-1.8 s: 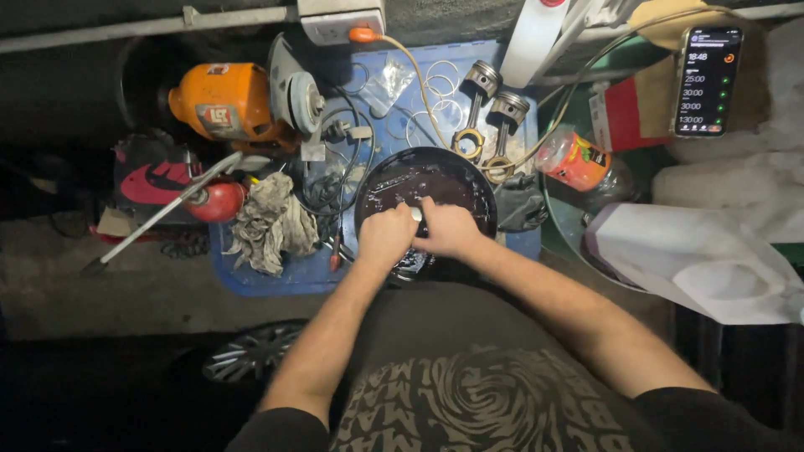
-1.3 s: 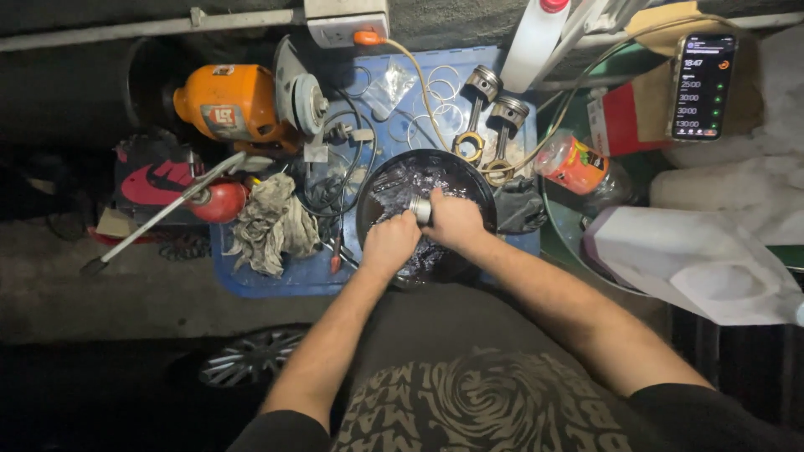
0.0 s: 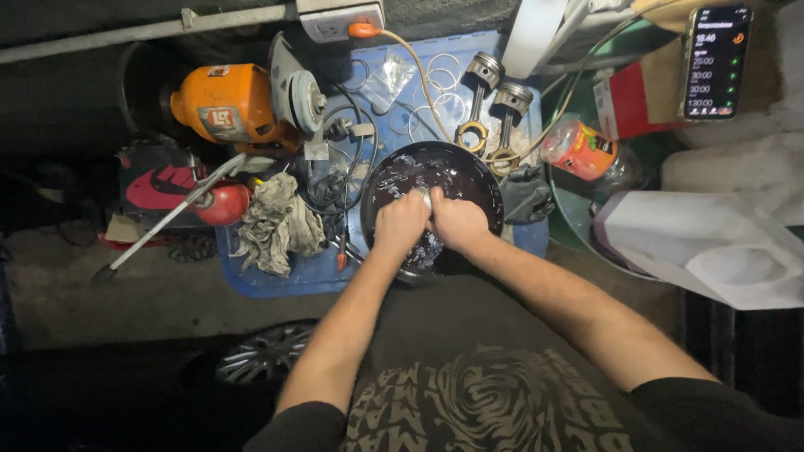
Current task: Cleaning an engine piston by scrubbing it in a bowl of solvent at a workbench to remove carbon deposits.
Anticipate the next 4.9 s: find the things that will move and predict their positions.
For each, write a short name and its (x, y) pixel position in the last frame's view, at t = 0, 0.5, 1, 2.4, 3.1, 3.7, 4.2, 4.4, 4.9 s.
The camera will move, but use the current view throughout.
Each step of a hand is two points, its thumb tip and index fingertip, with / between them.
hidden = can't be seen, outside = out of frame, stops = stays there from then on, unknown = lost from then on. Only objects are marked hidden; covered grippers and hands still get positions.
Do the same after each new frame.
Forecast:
metal piston with connecting rod: (427, 200) (426, 202) (427, 203) (431, 204) (433, 208) (424, 221) (428, 231) (425, 222) (435, 225)
left hand: (423, 203)/(414, 210) (415, 213)/(405, 221) (416, 211)/(408, 218) (424, 198)/(415, 202) (431, 190)/(420, 192) (425, 194)/(417, 198) (424, 213)/(413, 228) (409, 222)/(410, 253) (427, 189)/(423, 199)
right hand: (428, 217)/(438, 201) (426, 223)/(439, 197) (426, 222)/(439, 194) (425, 223)/(438, 197) (426, 218)/(442, 197) (419, 238)/(435, 201) (420, 244)/(431, 216) (416, 234)/(431, 204) (458, 187)/(459, 181)

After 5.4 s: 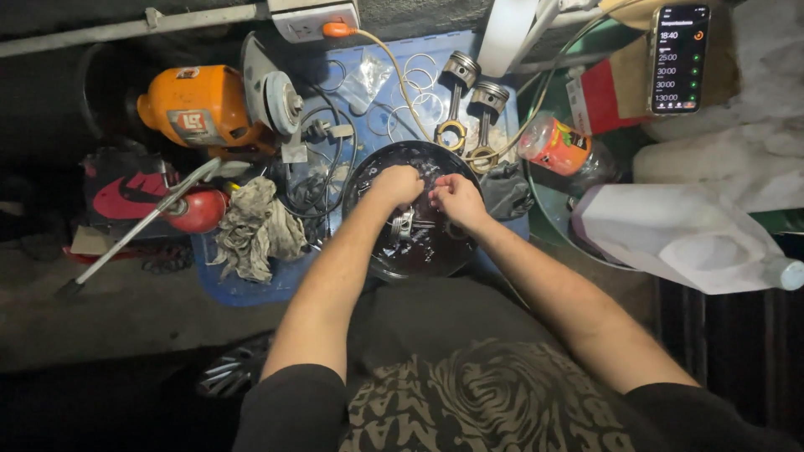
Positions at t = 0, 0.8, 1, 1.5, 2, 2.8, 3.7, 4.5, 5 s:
metal piston with connecting rod: (417, 226) (417, 226) (417, 226) (404, 225) (401, 225) (406, 205) stops
left hand: (423, 184)/(417, 192) (414, 183)/(417, 190) (409, 181)/(412, 191) (376, 195)/(386, 204) (377, 214)/(382, 229) (393, 201)/(394, 217) (401, 193)/(398, 209) (401, 202)/(399, 192) (396, 197)/(392, 194)
right hand: (439, 191)/(438, 184) (425, 185)/(422, 185) (425, 193)/(424, 195) (412, 212)/(411, 199) (397, 250)/(412, 209) (397, 223)/(422, 204) stops

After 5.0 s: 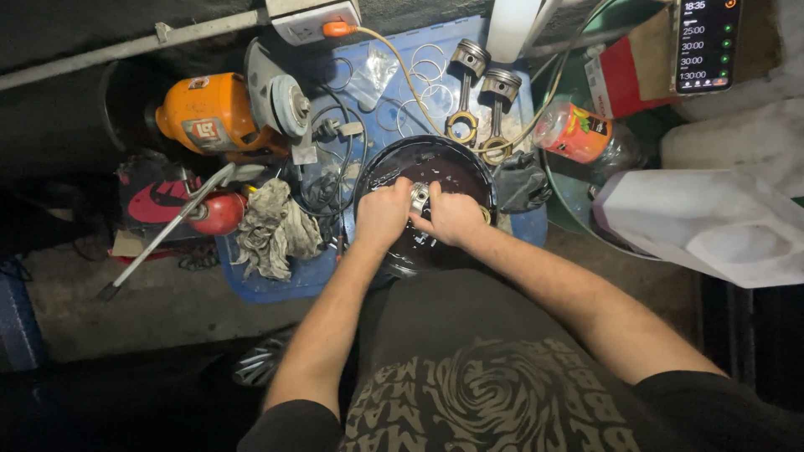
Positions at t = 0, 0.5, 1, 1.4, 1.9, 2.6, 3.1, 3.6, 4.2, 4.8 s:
metal piston with connecting rod: (421, 198) (424, 199) (430, 202) (421, 213) (414, 222) (412, 220) (412, 218) (413, 215) (415, 214) (417, 231)
left hand: (408, 193)/(404, 190) (419, 205)/(410, 192) (417, 205)/(413, 194) (418, 214)/(409, 199) (408, 204)/(401, 201) (392, 213)/(388, 215) (398, 217)/(392, 216) (396, 218)/(394, 219) (394, 207)/(397, 206) (394, 193)/(389, 195)
right hand: (408, 216)/(438, 194) (408, 219)/(437, 193) (415, 215)/(432, 196) (410, 231)/(427, 203) (426, 239)/(418, 212) (426, 233)/(432, 220) (424, 230)/(432, 218) (422, 228)/(433, 214) (418, 227)/(432, 211) (426, 243)/(429, 221)

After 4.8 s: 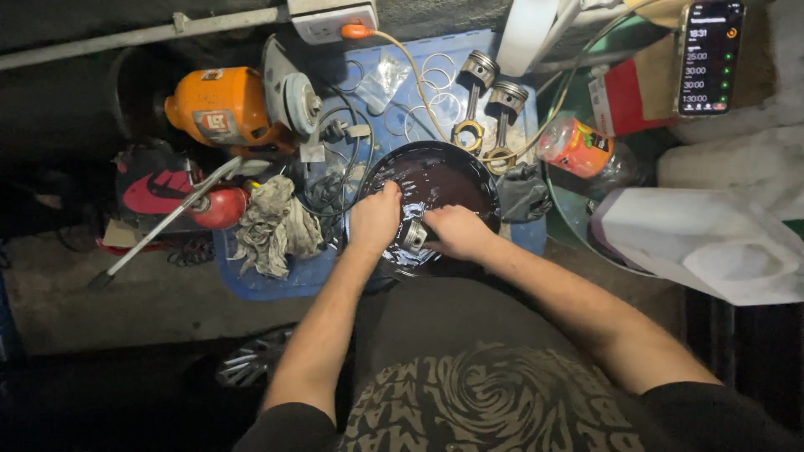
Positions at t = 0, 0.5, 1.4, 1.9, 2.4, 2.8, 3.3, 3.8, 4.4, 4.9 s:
metal piston with connecting rod: (418, 235) (431, 236) (426, 231) (433, 205) (432, 205) (435, 198) (435, 211) stops
left hand: (398, 196)/(393, 198) (401, 205)/(394, 208) (416, 255)/(416, 212) (417, 217)/(430, 178) (386, 212)/(384, 217) (391, 212)/(389, 219) (427, 238)/(418, 237) (422, 240)/(416, 240) (429, 252)/(420, 238) (426, 234)/(418, 230)
right hand: (427, 247)/(431, 225) (496, 151)/(440, 165) (446, 246)/(447, 229) (445, 233)/(455, 221) (443, 227)/(452, 214) (440, 220)/(452, 216) (425, 223)/(441, 221) (432, 220)/(448, 224) (444, 214)/(446, 219) (441, 211)/(440, 214)

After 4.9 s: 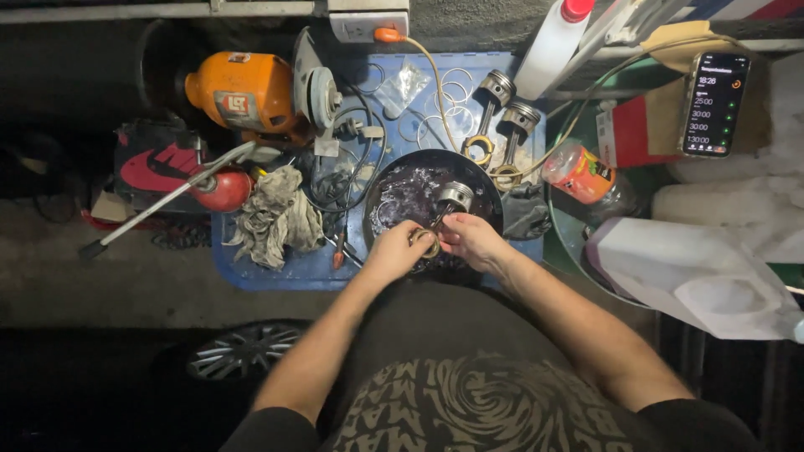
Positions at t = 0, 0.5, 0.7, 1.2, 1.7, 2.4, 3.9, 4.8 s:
metal piston with connecting rod: (442, 216) (425, 227) (433, 230) (430, 226) (430, 223) (420, 225) (442, 223) (456, 195)
left hand: (430, 238)/(422, 234) (423, 235)/(412, 237) (447, 216)/(418, 227) (446, 248)/(423, 201) (441, 251)/(430, 207) (435, 254)/(425, 208) (443, 282)/(437, 218) (435, 290)/(429, 216)
right hand: (444, 219)/(442, 222) (432, 264)/(435, 220) (418, 260)/(422, 201) (437, 246)/(426, 202) (413, 234)/(417, 216) (412, 232)/(409, 230) (470, 190)/(433, 207) (479, 171)/(461, 168)

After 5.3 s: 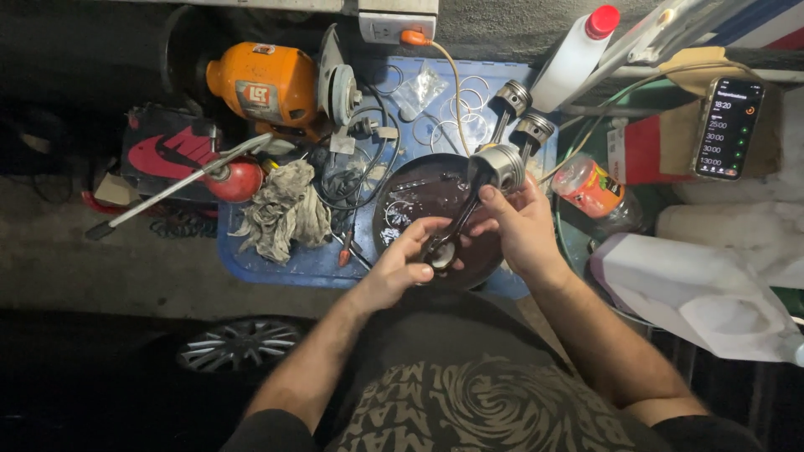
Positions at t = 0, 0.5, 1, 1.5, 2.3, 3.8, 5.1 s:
metal piston with connecting rod: (475, 201) (467, 207) (473, 219) (475, 241) (482, 223) (455, 194) (468, 220)
left hand: (433, 272)/(452, 223) (451, 252)/(464, 241) (465, 263)/(465, 256) (458, 265)/(463, 253) (462, 259)/(461, 254) (447, 218)/(450, 243) (464, 243)/(449, 271)
right hand: (485, 189)/(492, 179) (468, 216)/(494, 171) (479, 252)/(504, 175) (477, 281)/(492, 203) (488, 257)/(498, 185) (476, 210)/(478, 162) (500, 226)/(469, 187)

